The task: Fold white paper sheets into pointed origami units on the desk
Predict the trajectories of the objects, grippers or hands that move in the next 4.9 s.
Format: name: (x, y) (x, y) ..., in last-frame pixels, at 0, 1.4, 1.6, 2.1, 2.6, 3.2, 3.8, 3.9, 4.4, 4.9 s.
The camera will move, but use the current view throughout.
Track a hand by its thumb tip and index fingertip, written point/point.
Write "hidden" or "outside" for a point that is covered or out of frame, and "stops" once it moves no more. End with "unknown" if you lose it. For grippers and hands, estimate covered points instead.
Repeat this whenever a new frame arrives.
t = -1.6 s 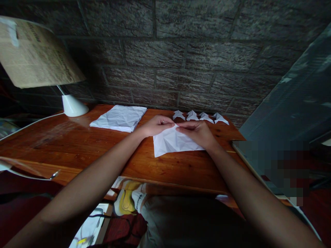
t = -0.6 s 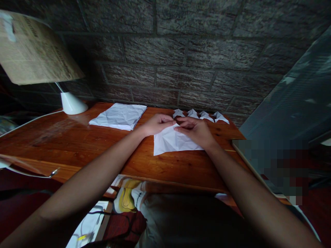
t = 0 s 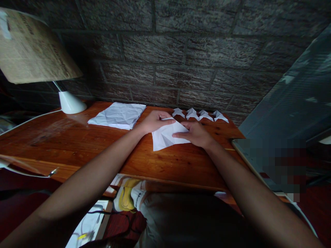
white creased paper sheet: (169, 135) (168, 138) (168, 138) (167, 138) (168, 138) (168, 139) (172, 140) (174, 141) (176, 145) (174, 146)
left hand: (176, 121)/(172, 124) (176, 124)/(173, 124) (176, 125)/(174, 125) (176, 127)/(174, 125) (176, 124)/(174, 125) (176, 128)/(174, 127) (180, 128)/(176, 129) (181, 128)/(177, 130) (183, 127)/(177, 131) (182, 118)/(177, 127)
right hand: (173, 136)/(175, 133) (175, 133)/(173, 137) (175, 138)/(173, 137) (175, 140)/(173, 136) (175, 139)/(175, 136) (175, 138)/(176, 135) (183, 116)/(182, 119) (185, 114)/(183, 118) stops

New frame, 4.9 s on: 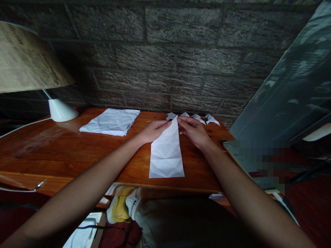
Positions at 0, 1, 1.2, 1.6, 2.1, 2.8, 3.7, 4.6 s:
white creased paper sheet: (167, 151) (164, 156) (161, 158) (157, 157) (157, 156) (160, 158) (161, 158) (165, 146)
left hand: (174, 123)/(171, 131) (173, 122)/(172, 128) (173, 123)/(172, 129) (174, 124)/(171, 131) (173, 124)/(174, 127) (175, 128)/(175, 129) (175, 128)/(176, 130) (175, 138)/(177, 116)
right hand: (178, 119)/(175, 121) (174, 123)/(172, 119) (173, 126)/(171, 122) (172, 128)/(171, 124) (174, 126)/(172, 123) (173, 124)/(172, 124) (175, 119)/(175, 127) (181, 117)/(184, 119)

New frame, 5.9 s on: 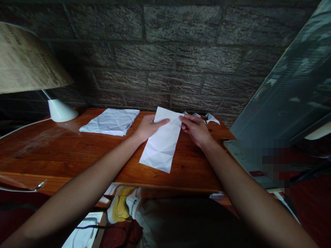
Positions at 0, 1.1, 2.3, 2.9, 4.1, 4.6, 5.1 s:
white creased paper sheet: (162, 141) (163, 145) (169, 146) (170, 149) (175, 154) stops
left hand: (172, 119)/(170, 120) (172, 119)/(170, 123) (173, 122)/(175, 125) (177, 129)/(181, 121) (176, 129)/(176, 126) stops

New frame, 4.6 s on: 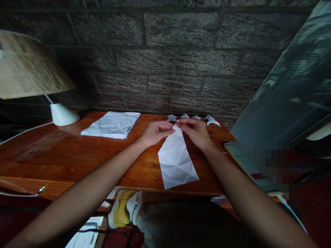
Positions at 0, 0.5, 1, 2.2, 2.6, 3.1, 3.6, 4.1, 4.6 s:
white creased paper sheet: (176, 157) (175, 156) (178, 152) (175, 136) (176, 134) (179, 135) (169, 124) (171, 121) (173, 120)
left hand: (176, 131)/(175, 129) (178, 131)/(175, 130) (182, 138)/(181, 137) (172, 125)/(171, 132) (170, 125)/(170, 132) (172, 127)/(172, 129) (162, 117)/(163, 120) (165, 118)/(165, 118) (174, 129)/(173, 127)
right hand: (176, 124)/(176, 123) (178, 120)/(176, 123) (184, 115)/(183, 118) (179, 125)/(177, 125) (181, 122)/(178, 122) (182, 123)/(180, 124) (188, 121)/(191, 110) (172, 136)/(170, 128) (181, 119)/(183, 122)

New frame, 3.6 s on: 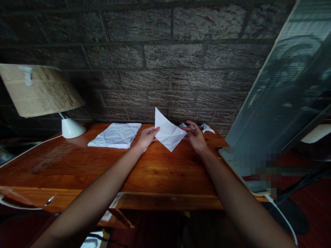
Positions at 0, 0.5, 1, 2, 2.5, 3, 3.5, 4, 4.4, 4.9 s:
left hand: (162, 127)/(162, 130) (164, 128)/(164, 128) (172, 138)/(172, 136) (172, 131)/(170, 130) (170, 130)/(167, 126) (170, 131)/(167, 125) (168, 129)/(166, 126) (166, 127)/(162, 125) (168, 129)/(165, 126) (170, 129)/(167, 125)
right hand: (185, 130)/(187, 120) (171, 144)/(169, 137) (178, 129)/(180, 131) (178, 128)/(178, 129) (176, 131)/(177, 132) (177, 129)/(177, 131) (178, 128)/(179, 126) (179, 128)/(181, 129) (183, 124)/(184, 126) (167, 141)/(168, 142)

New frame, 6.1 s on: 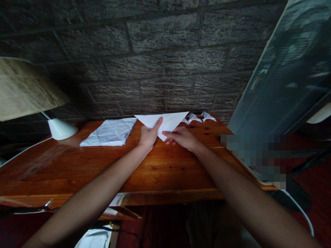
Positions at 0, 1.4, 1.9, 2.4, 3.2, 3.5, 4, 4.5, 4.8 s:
white creased paper sheet: (163, 124) (169, 117) (167, 117) (165, 123) (169, 128) (166, 126) (164, 130) (171, 142) (173, 143)
left hand: (163, 118)/(162, 118) (169, 128)/(168, 127) (167, 124)/(165, 122) (168, 127)/(166, 122) (166, 124)/(162, 120) (162, 120)/(162, 119) (161, 119)/(163, 122) (172, 129)/(173, 133) (173, 129)/(175, 133)
right hand: (161, 134)/(164, 139) (167, 125)/(170, 131) (178, 117)/(181, 116) (170, 127)/(170, 128) (171, 122)/(170, 122) (170, 125)/(174, 127) (186, 108)/(177, 115) (174, 125)/(173, 127) (173, 126)/(173, 127)

